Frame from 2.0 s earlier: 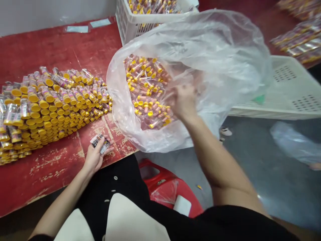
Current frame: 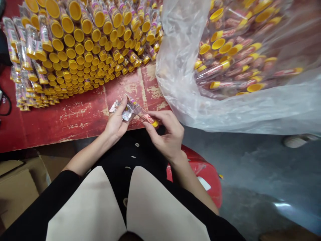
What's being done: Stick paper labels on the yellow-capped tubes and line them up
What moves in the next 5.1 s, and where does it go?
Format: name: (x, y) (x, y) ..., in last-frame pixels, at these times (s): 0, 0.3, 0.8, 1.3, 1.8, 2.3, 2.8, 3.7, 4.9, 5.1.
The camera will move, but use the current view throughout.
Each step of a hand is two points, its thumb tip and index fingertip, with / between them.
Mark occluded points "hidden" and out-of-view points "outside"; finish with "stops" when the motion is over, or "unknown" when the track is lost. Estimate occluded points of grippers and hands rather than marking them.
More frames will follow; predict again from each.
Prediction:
stack of printed paper labels: (121, 110) (124, 111) (122, 111) (113, 109) (98, 106) (117, 103) (119, 106) (119, 109) (108, 97) (99, 104)
yellow-capped clear tube: (145, 116) (147, 116) (139, 109) (130, 99) hidden hidden hidden hidden hidden hidden
yellow-capped clear tube: hidden hidden hidden hidden hidden (192, 65) (146, 109) (134, 109) outside outside
left hand: (127, 96)/(127, 97) (135, 101)/(131, 103) (140, 110)/(134, 102) (123, 99)/(119, 87) (105, 94)/(105, 95) (125, 87)/(122, 94) (126, 92)/(126, 95) (139, 112)/(136, 99) (112, 85)/(116, 81) (107, 92)/(107, 89)
right hand: (146, 124)/(147, 113) (146, 125)/(149, 110) (147, 121)/(148, 112) (140, 104)/(139, 96) (157, 17)/(152, 10) (194, 78)/(203, 59) (156, 120)/(157, 107) (142, 120)/(139, 106) (118, 11)/(112, 15) (145, 2)/outside

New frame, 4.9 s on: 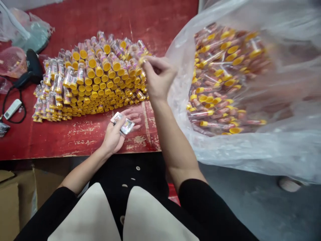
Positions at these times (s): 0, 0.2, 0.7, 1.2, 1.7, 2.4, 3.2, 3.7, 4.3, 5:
stack of printed paper labels: (122, 123) (113, 126) (126, 123) (126, 126) (126, 128) (128, 129) (131, 124) (123, 122) (130, 123) (131, 125)
yellow-capped clear tube: hidden hidden (202, 98) (153, 138) (164, 138) (155, 138) (146, 128) (147, 58) hidden hidden
yellow-capped clear tube: hidden hidden hidden hidden hidden hidden hidden hidden (191, 114) (162, 135)
left hand: (128, 114)/(130, 111) (122, 119)/(120, 115) (136, 119)/(130, 119) (136, 119)/(128, 121) (132, 118)/(128, 122) (138, 122)/(134, 127) (150, 128)/(141, 118) (131, 116)/(129, 118) (141, 114)/(134, 119) (140, 116)/(136, 121)
right hand: (137, 69)/(132, 69) (154, 65)/(153, 62) (192, 101)/(199, 91) (153, 142)/(161, 135) (160, 144)/(170, 136) (155, 146)/(163, 138) (151, 137)/(153, 130) (156, 64)/(158, 59) (186, 118)/(191, 107) (159, 142)/(166, 133)

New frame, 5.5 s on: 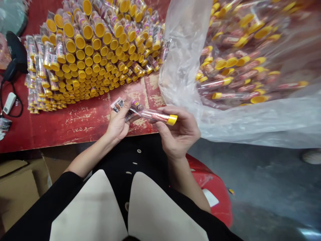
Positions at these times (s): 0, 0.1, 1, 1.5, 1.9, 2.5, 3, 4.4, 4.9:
stack of printed paper labels: (123, 108) (123, 108) (126, 100) (115, 100) (122, 100) (124, 101) (128, 104) (133, 104) (116, 105)
yellow-capped clear tube: (159, 117) (154, 116) (145, 101) (143, 11) hidden hidden hidden hidden hidden
yellow-capped clear tube: hidden hidden hidden hidden hidden (146, 113) (149, 113) (149, 95) (160, 34)
left hand: (133, 95)/(131, 103) (138, 98)/(134, 105) (145, 102)/(135, 93) (127, 95)/(126, 95) (128, 93)/(127, 94) (130, 92)/(130, 93) (138, 97)/(135, 97) (150, 104)/(145, 99) (128, 99)/(126, 98)
right hand: (156, 124)/(165, 113) (152, 126)/(162, 112) (152, 110)/(153, 101) (151, 22)/(155, 17) unknown

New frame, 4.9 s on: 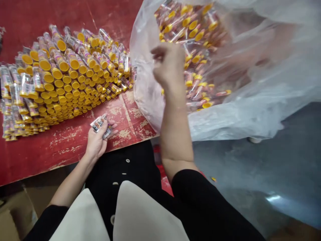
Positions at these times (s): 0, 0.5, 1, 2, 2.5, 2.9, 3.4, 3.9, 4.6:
stack of printed paper labels: (101, 126) (110, 122) (109, 126) (111, 123) (100, 125) (108, 123) (111, 123) (105, 118) (106, 122)
yellow-capped clear tube: hidden (158, 90) (133, 130) (126, 119) (107, 40) hidden hidden hidden hidden
yellow-capped clear tube: hidden hidden hidden hidden hidden hidden (132, 119) (135, 118) (134, 127)
left hand: (111, 120)/(109, 117) (113, 114)/(111, 114) (112, 114)/(113, 115) (121, 117)/(118, 110) (104, 117)/(105, 113) (116, 116)/(114, 118) (116, 115)/(113, 115) (115, 113)/(109, 112) (115, 114)/(111, 114)
right hand: (150, 62)/(145, 56) (158, 97)/(158, 88) (136, 137)/(139, 126) (133, 126)/(132, 118) (123, 47)/(121, 46) (168, 74)/(171, 79) (119, 122)/(124, 123) (121, 118)/(127, 122) (131, 134)/(132, 125)

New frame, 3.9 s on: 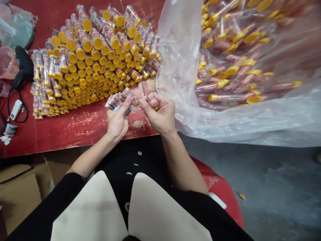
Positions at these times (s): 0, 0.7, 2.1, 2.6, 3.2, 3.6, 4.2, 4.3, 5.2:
stack of printed paper labels: (120, 102) (121, 105) (131, 113) (133, 115) (125, 109) (125, 106) (132, 104) (136, 104) (127, 109)
yellow-capped clear tube: (153, 102) (150, 112) (147, 111) (146, 111) (133, 16) hidden hidden hidden hidden
yellow-capped clear tube: hidden hidden hidden hidden hidden hidden (166, 97) (161, 102) (168, 110)
left hand: (131, 96)/(124, 96) (131, 97)/(126, 98) (147, 117)/(139, 109) (152, 122)/(142, 113) (131, 102)/(129, 99) (135, 100)/(131, 100) (139, 93)/(138, 95) (143, 92)/(143, 95) (134, 99)/(130, 105)
right hand: (137, 101)/(143, 107) (146, 119)/(149, 108) (152, 125)/(154, 109) (153, 120)/(155, 113) (135, 22)/(132, 21) (217, 58)/(216, 60) (161, 90)/(159, 86) (144, 104)/(146, 102) (172, 111)/(168, 98)

